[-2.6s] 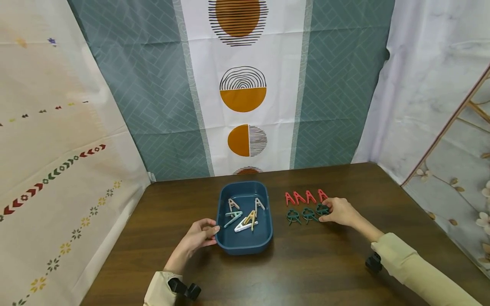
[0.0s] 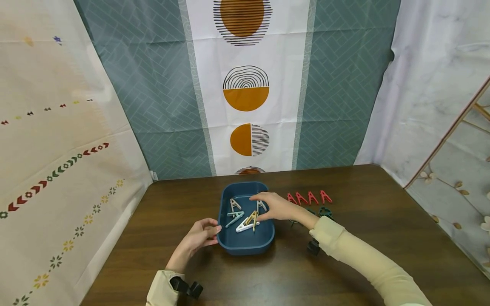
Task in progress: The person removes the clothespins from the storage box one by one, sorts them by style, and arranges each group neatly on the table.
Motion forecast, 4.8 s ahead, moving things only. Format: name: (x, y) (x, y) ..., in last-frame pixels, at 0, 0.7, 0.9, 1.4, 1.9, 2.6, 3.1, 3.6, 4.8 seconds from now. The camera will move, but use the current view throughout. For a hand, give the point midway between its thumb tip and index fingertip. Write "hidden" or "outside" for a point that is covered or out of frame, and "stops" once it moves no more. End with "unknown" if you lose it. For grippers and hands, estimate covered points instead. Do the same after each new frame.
mint green clothespin: (236, 217) (236, 217) (236, 217) (236, 217) (236, 217) (236, 217) (236, 217) (237, 227) (247, 224)
pale pink clothespin: (234, 205) (234, 205) (234, 205) (234, 206) (237, 208) (238, 209) (240, 213) hidden (235, 217)
right hand: (251, 209) (240, 203) (237, 203) (232, 206) (234, 209) (234, 211) (234, 214) (232, 227) (237, 217)

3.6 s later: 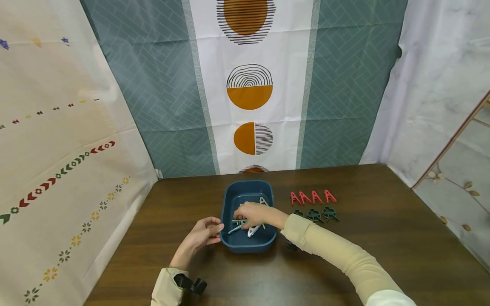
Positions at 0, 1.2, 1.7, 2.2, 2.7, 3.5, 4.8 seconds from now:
mint green clothespin: (239, 225) (247, 222) (242, 230) (237, 234) (238, 233) (246, 223) (272, 213)
right hand: (235, 225) (240, 216) (231, 222) (235, 234) (234, 234) (242, 223) (269, 212)

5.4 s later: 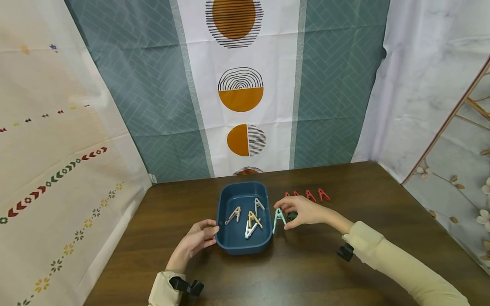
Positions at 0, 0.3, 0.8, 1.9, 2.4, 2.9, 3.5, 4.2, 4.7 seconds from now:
mint green clothespin: (279, 218) (285, 222) (293, 232) (297, 238) stops
right hand: (277, 218) (283, 221) (291, 231) (294, 239) (286, 228) (270, 212) (247, 211) (236, 212) (231, 214)

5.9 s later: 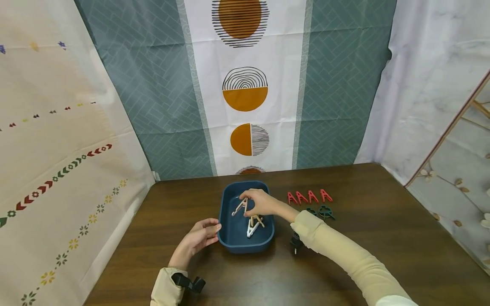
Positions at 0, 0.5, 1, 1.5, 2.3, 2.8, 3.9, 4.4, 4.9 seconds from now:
pale pink clothespin: (242, 207) (248, 206) (256, 207) (267, 207) (280, 210) (291, 217) (306, 226) (313, 232) (316, 237)
right hand: (240, 207) (247, 206) (254, 208) (265, 208) (279, 210) (288, 218) (303, 226) (309, 232) (312, 237)

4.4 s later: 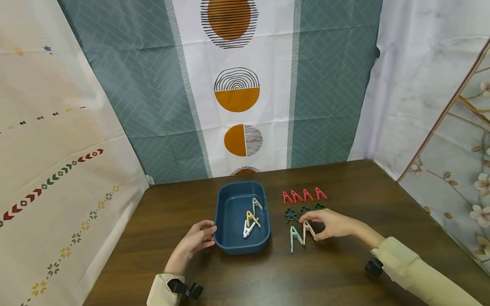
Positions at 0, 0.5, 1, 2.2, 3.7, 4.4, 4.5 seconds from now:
right hand: (304, 231) (307, 235) (307, 236) (273, 215) (238, 231) (233, 217) (234, 216)

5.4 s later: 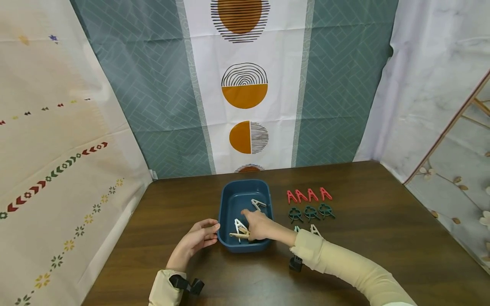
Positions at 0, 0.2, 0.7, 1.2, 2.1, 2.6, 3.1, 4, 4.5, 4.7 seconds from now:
white clothespin: (240, 228) (240, 228) (240, 228) (238, 228) (236, 228) (236, 226) (240, 221) (259, 216) (274, 215) (278, 216)
yellow clothespin: (241, 234) (239, 227) (244, 211) (239, 214) stops
right hand: (241, 227) (241, 222) (246, 216) (233, 227) (233, 228) (231, 225) (238, 221) (256, 215) (271, 214) (275, 215)

